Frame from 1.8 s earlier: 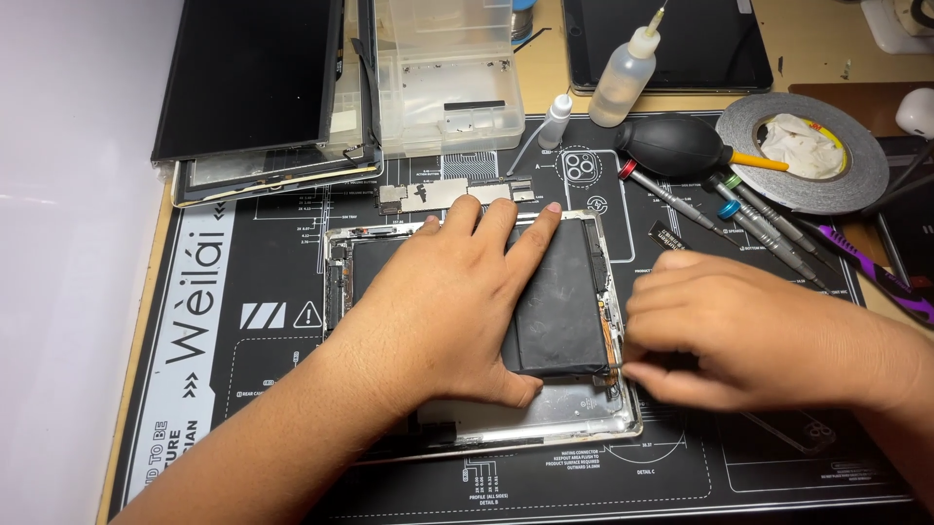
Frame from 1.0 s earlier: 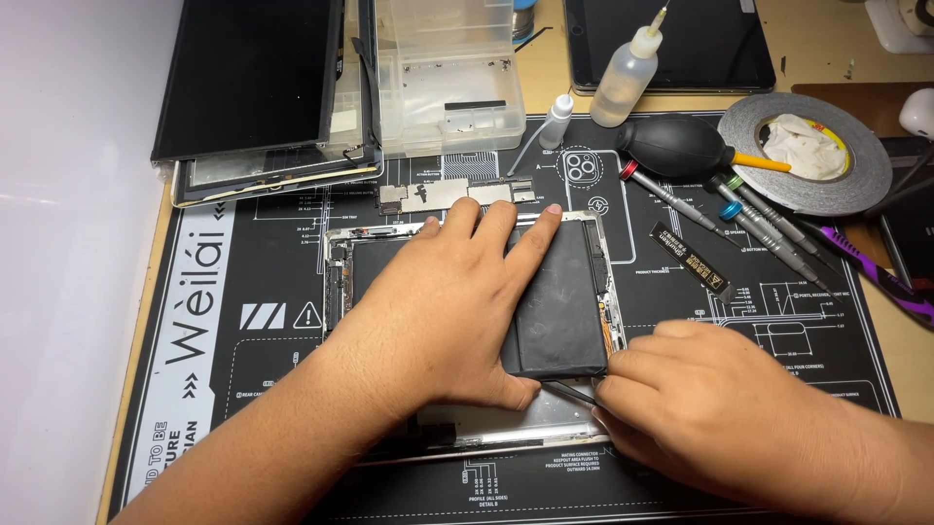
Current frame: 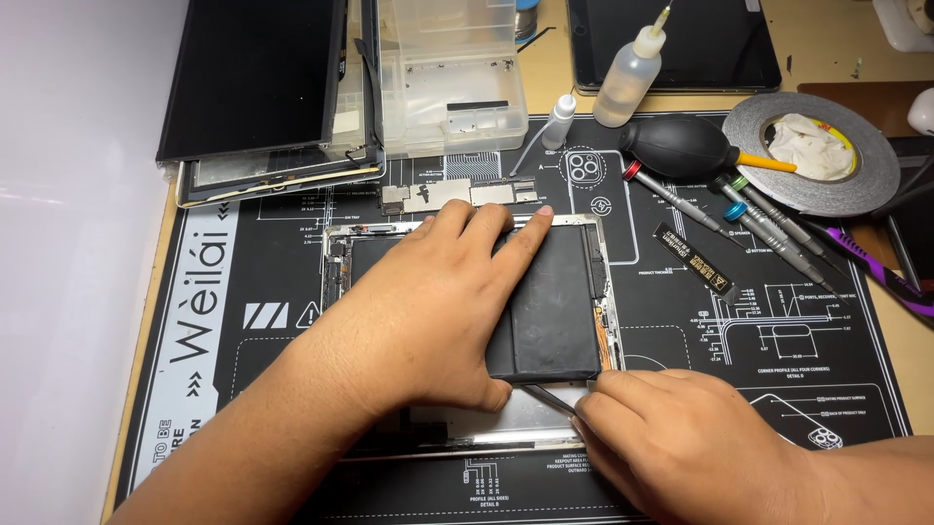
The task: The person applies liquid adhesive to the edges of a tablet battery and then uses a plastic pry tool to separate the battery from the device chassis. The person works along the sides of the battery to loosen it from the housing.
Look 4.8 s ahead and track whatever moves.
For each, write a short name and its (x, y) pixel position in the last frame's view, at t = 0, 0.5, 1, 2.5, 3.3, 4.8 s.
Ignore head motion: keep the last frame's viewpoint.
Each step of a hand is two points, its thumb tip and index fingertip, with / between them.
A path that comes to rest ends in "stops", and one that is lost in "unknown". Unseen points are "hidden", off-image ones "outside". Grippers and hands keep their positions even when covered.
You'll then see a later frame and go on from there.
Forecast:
open tablet chassis with black battery: (470, 335) (470, 334) (486, 336) (502, 343) stops
thin black pry tool: (566, 408) (570, 405) (586, 400) (597, 392) (586, 405) (578, 404)
left hand: (503, 402)/(544, 208) (466, 238)/(468, 235) (435, 222)/(441, 227) (544, 413)/(556, 223) (546, 418)/(553, 221) (527, 416)/(527, 230)
right hand: (581, 425)/(618, 437) (589, 421)/(621, 433) (615, 422)/(639, 426) (662, 416)/(651, 432) (641, 430)/(636, 437) (618, 410)/(625, 435)

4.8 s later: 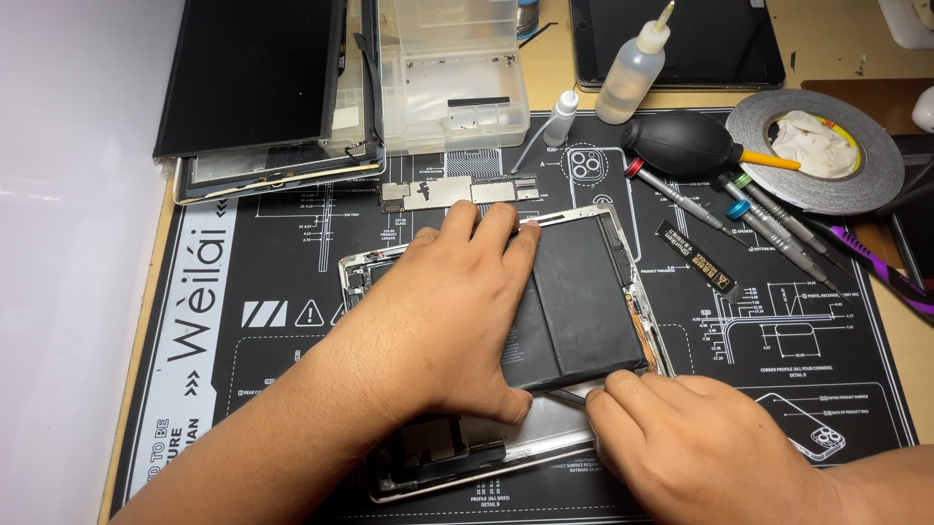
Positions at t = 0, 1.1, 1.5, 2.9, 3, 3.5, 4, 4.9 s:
right hand: (620, 408)/(627, 434) (622, 413)/(624, 432) (606, 413)/(625, 433) (643, 414)/(644, 434) (639, 414)/(642, 435) (619, 419)/(614, 422) (606, 410)/(617, 416) (604, 409)/(613, 413)

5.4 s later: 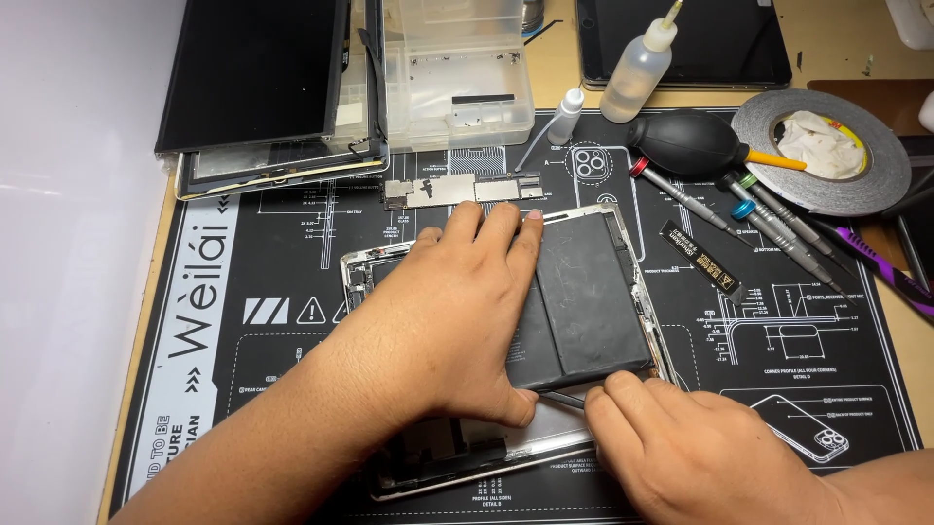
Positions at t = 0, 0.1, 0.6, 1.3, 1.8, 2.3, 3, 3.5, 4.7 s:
thin black pry tool: (578, 404) (577, 403) (579, 404) (578, 404) (577, 403) (580, 404) (582, 409) (577, 408) (614, 429)
left hand: (531, 413)/(535, 214) (533, 417)/(536, 213) (531, 416)/(548, 210) (527, 376)/(515, 240) (538, 408)/(517, 227) (536, 410)/(516, 227) (527, 414)/(524, 221) (526, 416)/(522, 223) (525, 424)/(537, 225)
right hand: (610, 413)/(612, 407) (605, 410)/(611, 408) (605, 409)/(610, 407) (622, 415)/(609, 403) (620, 414)/(619, 420) (638, 416)/(634, 434) (644, 423)/(640, 440) (618, 418)/(620, 426) (694, 473)/(713, 473)

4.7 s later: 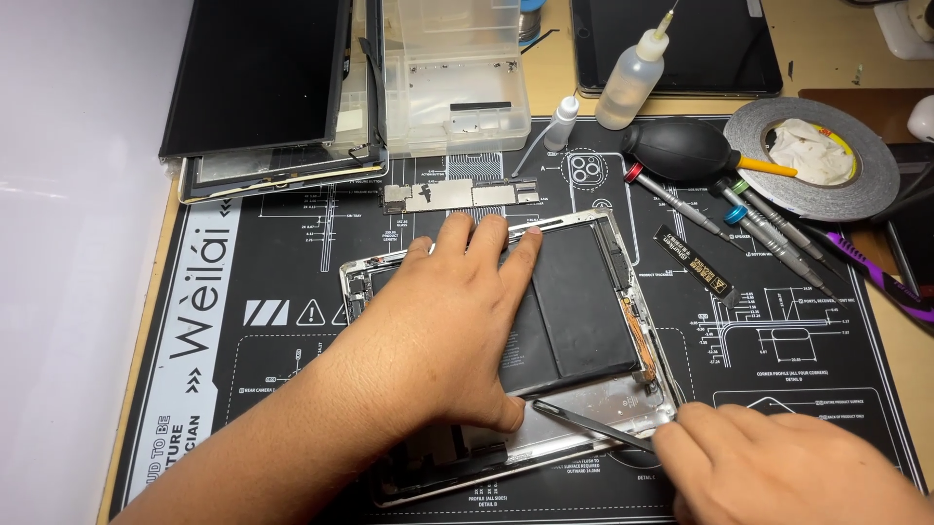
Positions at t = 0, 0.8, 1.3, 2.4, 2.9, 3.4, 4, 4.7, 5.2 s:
open tablet chassis with black battery: (505, 347) (506, 349) (505, 350) (506, 348) (508, 352) (506, 348) (507, 346) (516, 329) (524, 343)
thin black pry tool: (610, 432) (678, 282) (666, 292) (698, 323) hidden hidden hidden hidden hidden
small white dropper bottle with tethered cap: (560, 125) (560, 125) (560, 125) (560, 128) (568, 212) (561, 272) (571, 243) (594, 204) (540, 213)
left hand: (521, 426)/(534, 230) (516, 418)/(527, 222) (506, 396)/(525, 228) (368, 256)/(402, 262) (341, 263)/(378, 258) (351, 266)/(377, 255) (382, 226)/(373, 257) (398, 208)/(404, 240) (410, 221)/(418, 253)
right hand: (689, 476)/(708, 476) (740, 333)/(752, 330) (695, 323)/(729, 324) (553, 138)/(571, 130) (561, 233)/(558, 157) (560, 286)/(549, 248) (581, 249)/(550, 199) (605, 214)/(593, 176) (560, 219)/(530, 194)

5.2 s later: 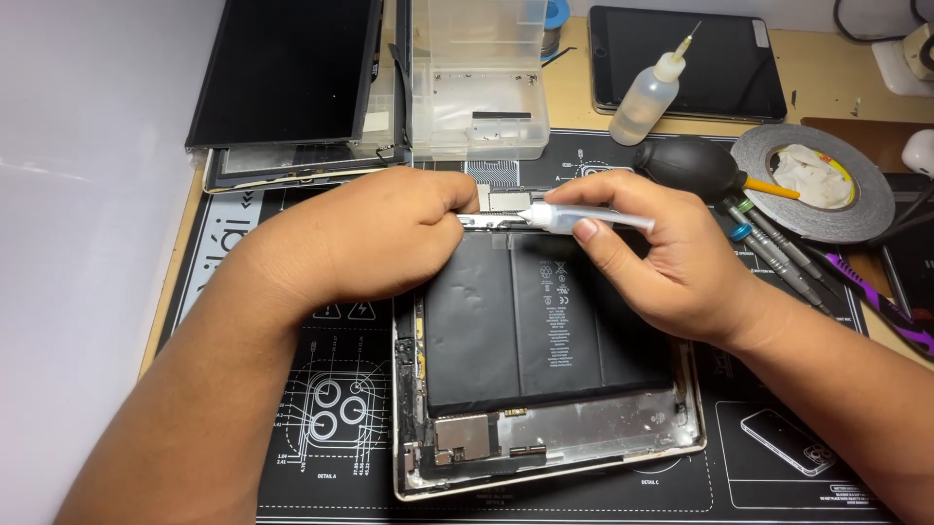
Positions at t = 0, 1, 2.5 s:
small white dropper bottle with tethered cap: (566, 219) (541, 241) (513, 244)
left hand: (439, 220)/(444, 252) (450, 234)/(457, 261) (450, 239)/(463, 259)
right hand: (583, 225)/(554, 200) (567, 252)/(536, 226) (547, 245)/(508, 229)

